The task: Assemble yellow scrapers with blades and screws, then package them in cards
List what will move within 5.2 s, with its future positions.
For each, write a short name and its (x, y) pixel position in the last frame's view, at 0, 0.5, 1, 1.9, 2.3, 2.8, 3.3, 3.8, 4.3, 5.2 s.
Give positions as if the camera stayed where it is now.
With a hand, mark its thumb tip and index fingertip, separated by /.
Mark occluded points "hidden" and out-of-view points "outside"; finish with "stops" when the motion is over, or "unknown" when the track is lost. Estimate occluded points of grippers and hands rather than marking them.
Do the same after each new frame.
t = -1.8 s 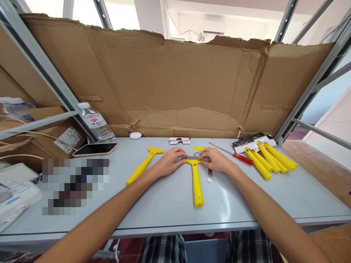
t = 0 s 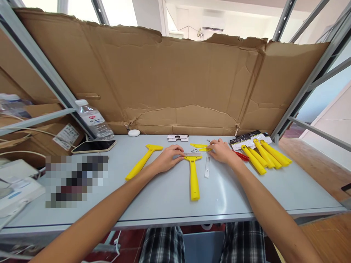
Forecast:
yellow blade clamp plate: (203, 150) (203, 149) (203, 151) (197, 155) (201, 148) (204, 143) (204, 152) (202, 149) (204, 159) (204, 150)
right hand: (210, 152)/(207, 150) (209, 149)/(208, 152) (207, 145)/(204, 140) (205, 159)/(199, 158) (210, 154)/(200, 143) (208, 152)/(202, 144) (201, 153)/(205, 155) (203, 154)/(206, 154) (203, 162)/(206, 160) (206, 157)/(208, 155)

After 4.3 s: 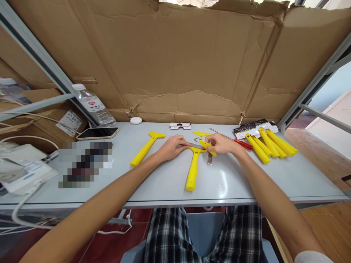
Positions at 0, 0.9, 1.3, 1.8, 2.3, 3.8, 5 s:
yellow scraper handle: (193, 169) (195, 168) (196, 168) (198, 167) (200, 166) stops
yellow blade clamp plate: (207, 147) (207, 138) (206, 136) (201, 139) (197, 143) (195, 145) (195, 145)
right hand: (206, 150)/(208, 148) (209, 144)/(211, 143) (205, 136)/(207, 126) (200, 136)/(208, 135) (202, 140)/(205, 143) (202, 149)/(199, 149) (204, 149)/(199, 149)

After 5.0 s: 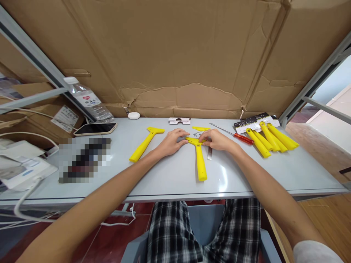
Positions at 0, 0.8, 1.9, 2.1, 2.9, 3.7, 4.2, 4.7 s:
left hand: (189, 140)/(190, 136) (189, 141)/(191, 140) (189, 140)/(190, 141) (188, 140)/(190, 141) (187, 139)/(188, 138) (176, 123)/(180, 126) (174, 125)/(180, 125) (179, 139)/(183, 132)
right hand: (203, 144)/(198, 144) (204, 143)/(200, 141) (204, 142)/(200, 142) (203, 142)/(200, 143) (203, 142)/(202, 141) (210, 128)/(206, 127) (213, 134)/(205, 133) (213, 140)/(205, 135)

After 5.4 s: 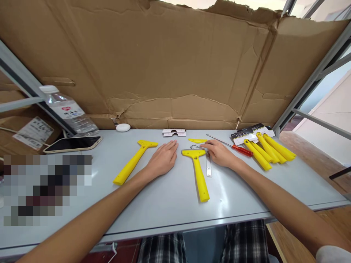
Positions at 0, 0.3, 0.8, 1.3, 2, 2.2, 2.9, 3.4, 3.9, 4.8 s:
left hand: (175, 152)/(178, 144) (175, 152)/(178, 145) (175, 152)/(179, 144) (175, 152)/(178, 145) (176, 152)/(180, 147) (176, 152)/(180, 147) (176, 152)/(180, 146) (176, 152)/(179, 146) (180, 153)/(182, 150) (180, 154)/(184, 154)
right hand: (210, 150)/(199, 146) (211, 150)/(197, 147) (212, 147)/(207, 148) (212, 147)/(210, 149) (190, 151)/(189, 153) (190, 152)/(189, 154) (202, 150)/(192, 153) stops

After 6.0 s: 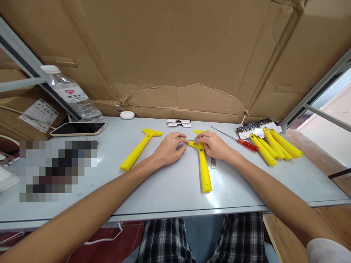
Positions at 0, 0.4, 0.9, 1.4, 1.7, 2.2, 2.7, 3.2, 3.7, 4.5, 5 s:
yellow scraper handle: (204, 167) (204, 167) (204, 168) (205, 168) (204, 167) (204, 167) (204, 167) (202, 168) (194, 170) (195, 157) (193, 157)
left hand: (185, 145)/(189, 145) (185, 145)/(189, 145) (185, 145)/(188, 145) (185, 145)/(188, 145) (182, 141)/(185, 140) (181, 142)/(182, 135) (181, 141)/(181, 138) (206, 153)/(201, 146) (198, 161)/(195, 150) (195, 157)/(196, 147) (193, 159)/(194, 148)
right hand: (205, 144)/(193, 144) (205, 143)/(193, 145) (206, 144)/(192, 144) (207, 142)/(195, 143) (219, 135)/(207, 133) (219, 147)/(209, 139) (219, 148)/(208, 141) (218, 148)/(208, 145) (219, 148)/(209, 146) (218, 147)/(209, 145) (216, 145)/(207, 142)

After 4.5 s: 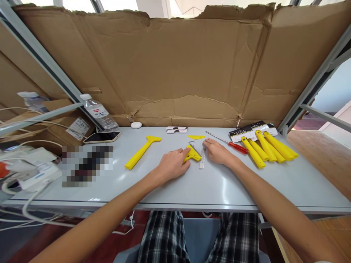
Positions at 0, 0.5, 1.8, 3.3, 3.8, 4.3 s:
yellow scraper handle: (186, 159) (185, 160) (165, 168) stops
yellow blade clamp plate: (194, 153) (193, 155) (183, 143) (183, 145) (182, 145) (181, 142)
left hand: (186, 160)/(189, 150) (184, 162)/(188, 151) (180, 162)/(181, 155) (180, 163)/(180, 158) (179, 164)/(179, 158) (178, 161)/(176, 157)
right hand: (210, 151)/(203, 149) (208, 148)/(201, 146) (189, 147)/(191, 147) (188, 149)/(189, 150) (189, 144)/(192, 146) (225, 144)/(227, 137)

